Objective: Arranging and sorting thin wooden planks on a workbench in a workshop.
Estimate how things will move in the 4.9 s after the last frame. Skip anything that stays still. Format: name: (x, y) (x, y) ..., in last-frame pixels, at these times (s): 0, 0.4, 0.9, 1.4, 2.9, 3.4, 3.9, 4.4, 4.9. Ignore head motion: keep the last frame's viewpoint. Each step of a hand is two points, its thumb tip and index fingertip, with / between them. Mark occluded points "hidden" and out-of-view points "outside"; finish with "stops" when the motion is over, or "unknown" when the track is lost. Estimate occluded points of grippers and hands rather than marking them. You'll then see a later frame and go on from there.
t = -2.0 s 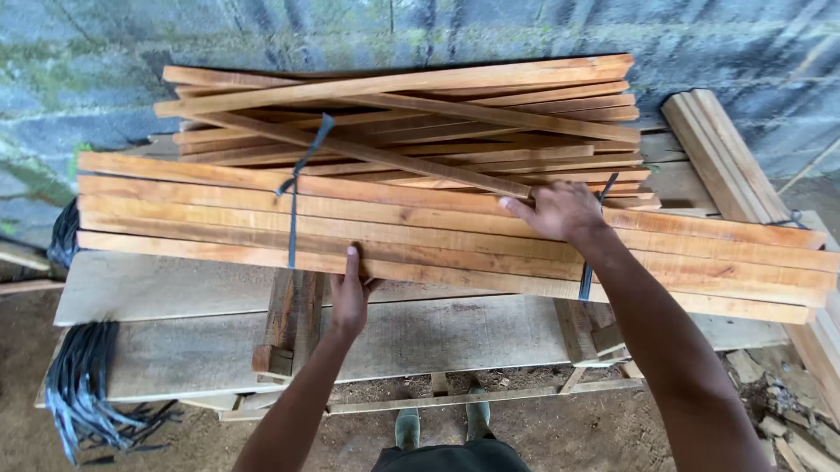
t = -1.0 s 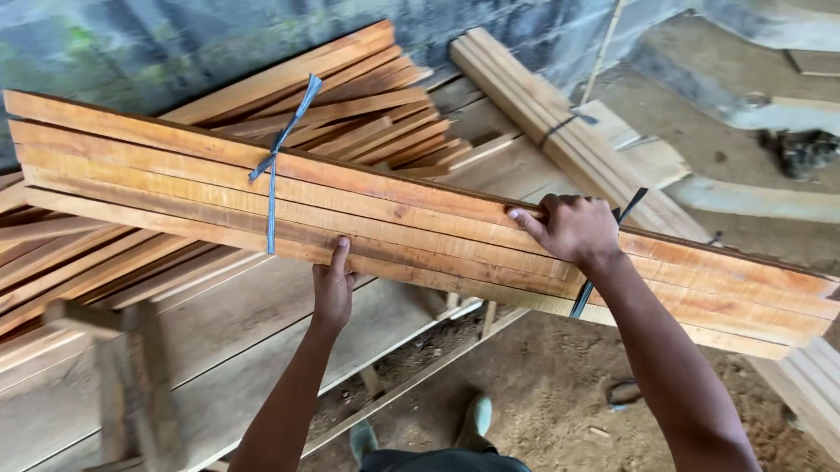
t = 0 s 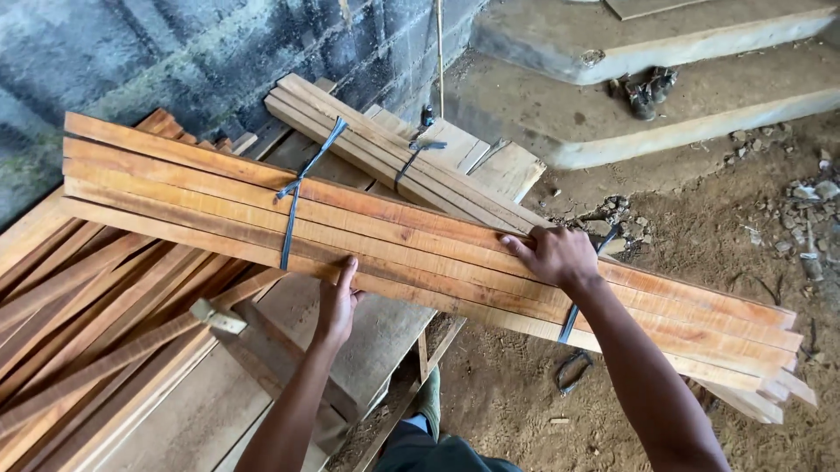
tied bundle of wooden planks: (420, 256) (438, 208) (467, 187) (470, 174) (477, 173) (485, 166) (483, 161) stops
left hand: (354, 259)/(348, 256) (373, 208)/(368, 212) (409, 182)/(401, 201) (416, 159)/(405, 186) (411, 172)/(410, 182) (442, 169)/(426, 185) (444, 170)/(412, 167) (447, 160)/(412, 153) (441, 166)/(409, 162)
right hand: (505, 244)/(535, 257) (512, 205)/(537, 224) (523, 191)/(541, 219) (529, 176)/(539, 203) (533, 171)/(544, 200) (533, 169)/(548, 198) (530, 174)/(542, 194) (526, 169)/(543, 196) (509, 157)/(525, 183)

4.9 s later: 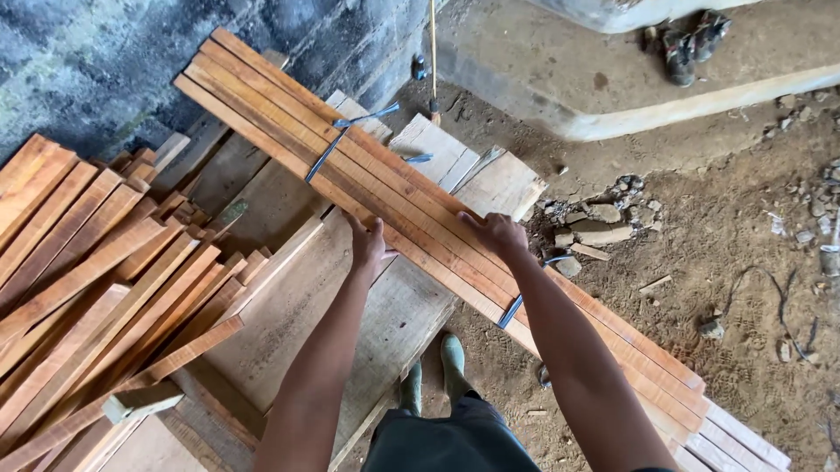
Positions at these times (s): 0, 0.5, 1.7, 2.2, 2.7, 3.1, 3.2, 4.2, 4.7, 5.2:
tied bundle of wooden planks: (423, 223) (420, 216) (426, 220) (421, 220) (434, 216) (382, 147) stops
left hand: (380, 218)/(344, 211) (377, 216)/(341, 207) (379, 208)/(362, 213) (382, 221)/(354, 219) (329, 272)/(312, 261) (266, 345)/(253, 326) (245, 374)/(236, 352) outside outside outside
right hand: (457, 218)/(482, 237) (459, 216)/(485, 236) (458, 206)/(479, 230) (455, 211)/(469, 224) (427, 231)/(435, 201) (358, 267)/(358, 239) (336, 287)/(335, 259) (141, 437)/(125, 409) (133, 434)/(137, 384) (138, 451)/(95, 422)

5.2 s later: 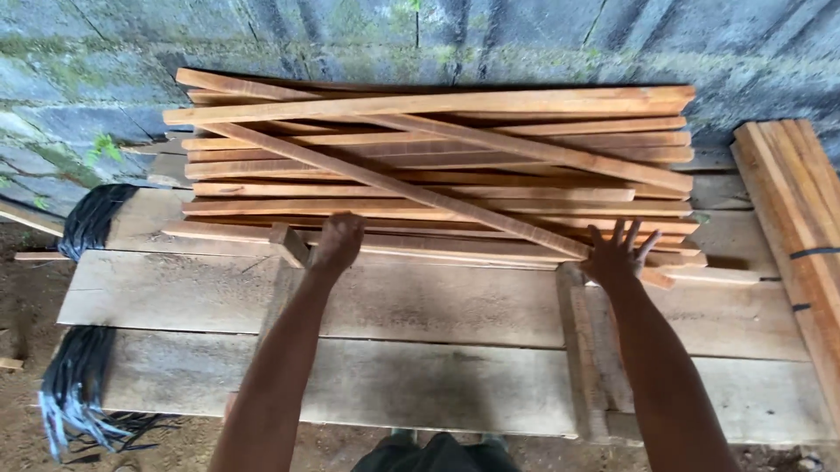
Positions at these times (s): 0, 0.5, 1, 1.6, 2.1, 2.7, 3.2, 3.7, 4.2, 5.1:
left hand: (362, 226)/(368, 224) (312, 234)/(309, 233) (314, 229)/(317, 225) (319, 229)/(322, 227) (319, 233)/(320, 230) (318, 238)/(318, 233) (311, 236)/(309, 232) (325, 222)/(323, 214) (335, 180)/(343, 156) (318, 187)/(309, 163)
right hand: (579, 262)/(590, 222) (566, 279)/(588, 247) (565, 278)/(590, 247) (569, 278)/(594, 246) (569, 276)/(592, 248) (572, 275)/(594, 250) (578, 263)/(597, 244) (509, 246)/(519, 215) (508, 237)/(514, 206) (534, 208)/(535, 191)

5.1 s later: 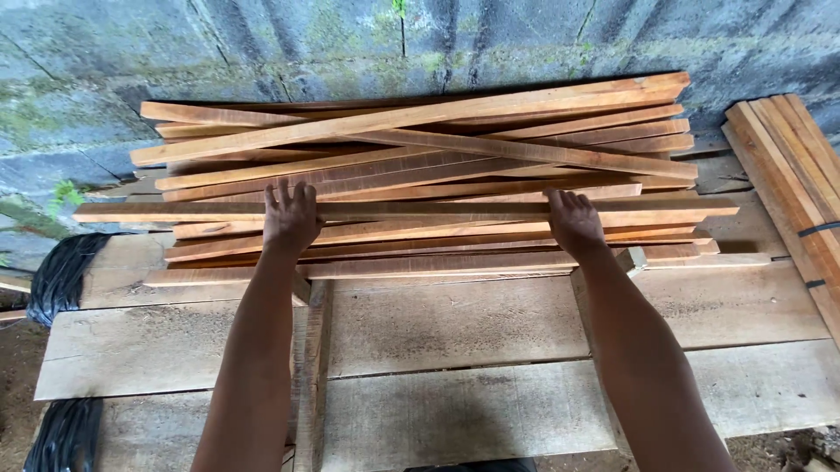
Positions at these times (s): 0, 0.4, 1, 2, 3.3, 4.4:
thin reddish-brown wooden plank: (409, 210) (399, 220) (416, 261) (437, 307) (444, 302) (423, 294)
left hand: (317, 219)/(305, 195) (330, 232)/(300, 209) (353, 269)/(331, 241) (383, 322)/(361, 298) (375, 307)/(358, 298) (373, 307)/(349, 290)
right hand: (550, 213)/(550, 196) (556, 223)/(560, 205) (563, 269)/(587, 242) (524, 316)/(552, 286) (522, 296)/(535, 285) (522, 296)/(524, 273)

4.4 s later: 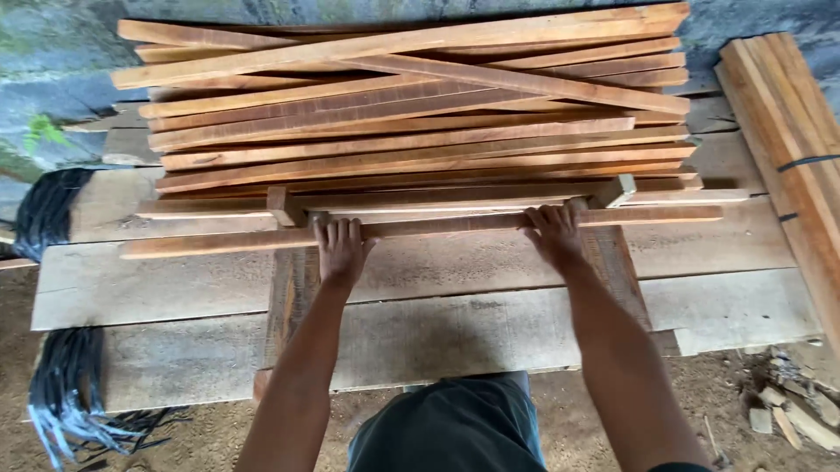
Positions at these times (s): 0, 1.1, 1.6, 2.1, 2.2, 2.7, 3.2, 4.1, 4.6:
thin reddish-brown wooden plank: (427, 227) (438, 234) (439, 237) (440, 236) (440, 238) (443, 237) (443, 234) (442, 236) (435, 240)
left hand: (378, 239)/(354, 222) (395, 230)/(373, 235) (388, 236)/(370, 238) (388, 235)/(369, 238) (388, 237)/(369, 239) (390, 233)/(372, 239) (390, 230)/(372, 234) (394, 233)/(366, 233) (391, 237)/(368, 238)
right hand: (523, 231)/(526, 208) (513, 220)/(524, 217) (508, 217)/(524, 215) (508, 217)/(525, 212) (508, 217)/(526, 213) (507, 217)/(525, 212) (504, 221)/(525, 207) (506, 224)/(523, 214) (506, 228)/(523, 222)

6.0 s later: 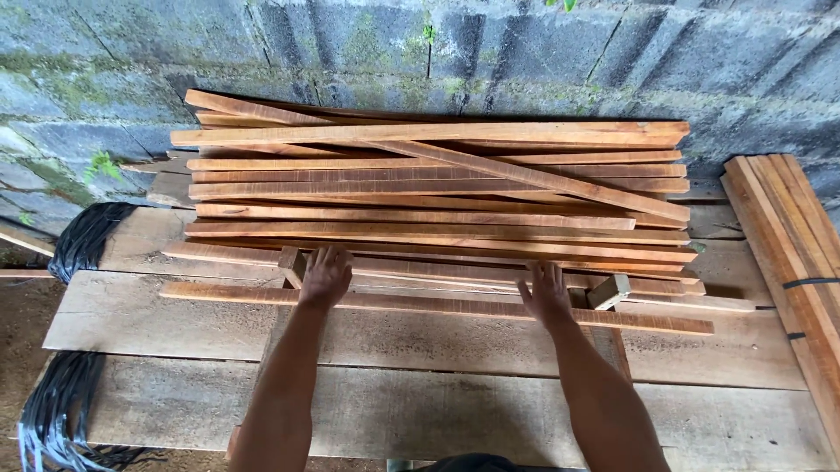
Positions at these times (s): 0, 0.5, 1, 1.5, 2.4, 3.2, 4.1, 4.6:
thin light tan wooden plank: (428, 131) (428, 131) (427, 119) (431, 134) (430, 201) (428, 274) (427, 301) (431, 301)
left hand: (348, 266)/(346, 258) (342, 185)/(345, 176) (350, 135)/(345, 108) (341, 150)/(340, 123) (352, 207)/(331, 187) (321, 272)/(320, 256) (341, 306)/(329, 288) (381, 316)/(372, 295)
right hand: (521, 282)/(530, 264) (510, 211)/(523, 197) (516, 139)/(517, 108) (507, 147)/(522, 130) (520, 220)/(536, 199) (542, 283)/(542, 268) (510, 320)/(517, 300) (492, 318)/(512, 309)

